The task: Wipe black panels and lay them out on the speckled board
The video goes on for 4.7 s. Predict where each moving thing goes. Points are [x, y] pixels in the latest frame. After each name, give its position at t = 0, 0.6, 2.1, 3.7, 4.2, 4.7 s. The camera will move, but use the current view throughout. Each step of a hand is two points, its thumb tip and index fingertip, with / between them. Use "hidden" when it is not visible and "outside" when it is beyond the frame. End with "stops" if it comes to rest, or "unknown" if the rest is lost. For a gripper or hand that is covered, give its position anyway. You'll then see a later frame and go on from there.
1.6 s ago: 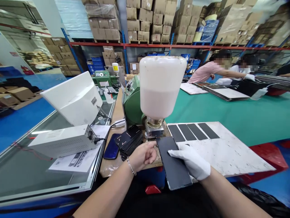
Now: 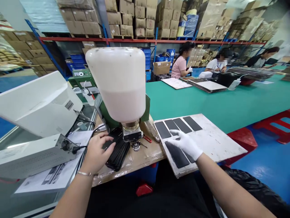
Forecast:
black rectangular panel: [111, 139] [108, 138] [105, 164] [131, 181] [156, 148] [96, 170]
black rectangular panel: hidden hidden outside hidden [121, 183] outside
left hand: [115, 144]/[114, 141] [108, 147]/[104, 143] [85, 175]/[86, 191] unknown
right hand: [169, 141]/[169, 134] [135, 192]/[133, 186] [113, 157]/[109, 168] [131, 167]/[136, 162] [164, 145]/[161, 145] [103, 167]/[97, 164]

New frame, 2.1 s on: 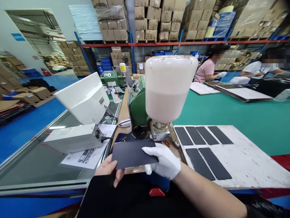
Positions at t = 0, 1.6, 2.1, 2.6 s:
black rectangular panel: [135, 154] [155, 175] [182, 150] [126, 158]
black rectangular panel: [97, 195] hidden [148, 175] [79, 203]
right hand: [146, 149]/[141, 158] [158, 162]/[162, 159] [193, 149]/[190, 148] [138, 156]/[132, 152]

